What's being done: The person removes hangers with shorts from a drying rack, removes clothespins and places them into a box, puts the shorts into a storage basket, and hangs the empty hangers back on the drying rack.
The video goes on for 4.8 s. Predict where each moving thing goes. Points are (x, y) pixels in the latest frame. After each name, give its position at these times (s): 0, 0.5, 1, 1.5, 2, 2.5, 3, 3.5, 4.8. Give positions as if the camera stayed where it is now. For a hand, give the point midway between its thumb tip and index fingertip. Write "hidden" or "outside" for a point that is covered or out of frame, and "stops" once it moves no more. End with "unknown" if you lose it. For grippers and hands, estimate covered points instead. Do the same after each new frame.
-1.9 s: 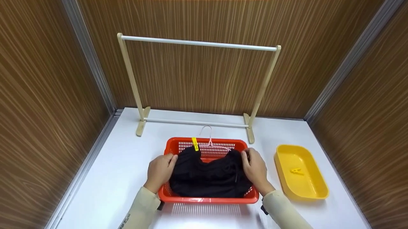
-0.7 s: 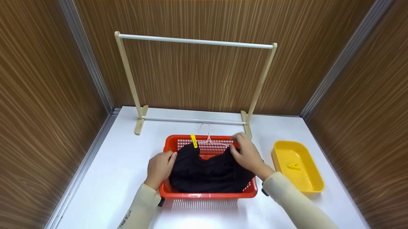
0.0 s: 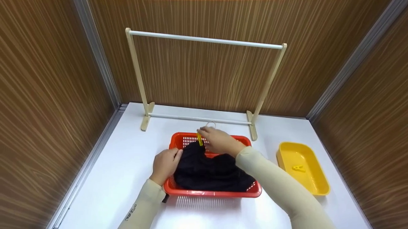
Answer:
yellow clothespin: (200, 139) (201, 141) (201, 142) (200, 144) (200, 144) (199, 143) (200, 143) (202, 144) (240, 141)
right hand: (204, 135) (205, 139) (207, 140) (207, 140) (209, 143) (209, 145) (211, 146) (210, 145) (244, 147)

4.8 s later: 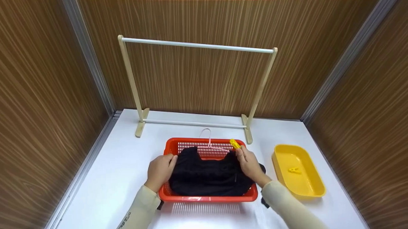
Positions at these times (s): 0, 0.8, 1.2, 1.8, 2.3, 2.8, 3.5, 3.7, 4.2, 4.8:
yellow clothespin: (235, 144) (232, 150) (235, 146) (237, 146) (236, 146) (236, 147) (237, 147) (237, 147) (235, 148) (255, 141)
right hand: (239, 151) (235, 153) (237, 147) (240, 150) (241, 150) (241, 150) (241, 151) (241, 151) (240, 151) (258, 142)

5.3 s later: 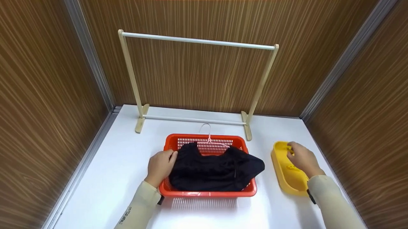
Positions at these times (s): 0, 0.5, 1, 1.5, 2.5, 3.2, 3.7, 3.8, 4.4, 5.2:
yellow clothespin: (288, 148) (283, 164) stops
right hand: (289, 148) (289, 150) (263, 137) (239, 148) stops

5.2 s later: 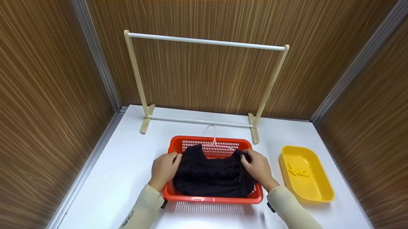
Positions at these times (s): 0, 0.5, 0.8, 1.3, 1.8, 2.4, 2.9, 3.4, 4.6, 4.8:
pink hanger: (214, 146) (214, 146) (214, 146) (214, 145) (214, 146) (215, 144) (215, 146) (214, 153) (217, 160) (217, 160)
left hand: (182, 157) (182, 158) (182, 158) (182, 158) (182, 157) (183, 157) (188, 148) (197, 151) (210, 155) (208, 155)
right hand: (245, 153) (245, 153) (245, 153) (245, 153) (246, 153) (247, 152) (251, 150) (246, 157) (242, 163) (243, 163)

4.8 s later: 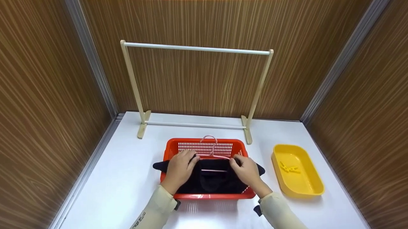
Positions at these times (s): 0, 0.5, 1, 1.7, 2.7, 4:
right hand: (236, 161) (237, 160) (237, 161) (237, 160) (237, 160) (245, 165)

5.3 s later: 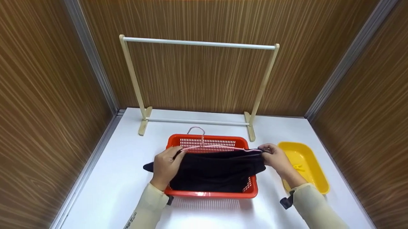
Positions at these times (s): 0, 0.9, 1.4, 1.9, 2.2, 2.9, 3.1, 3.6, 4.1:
right hand: (263, 150) (257, 154) (253, 140) (241, 154) stops

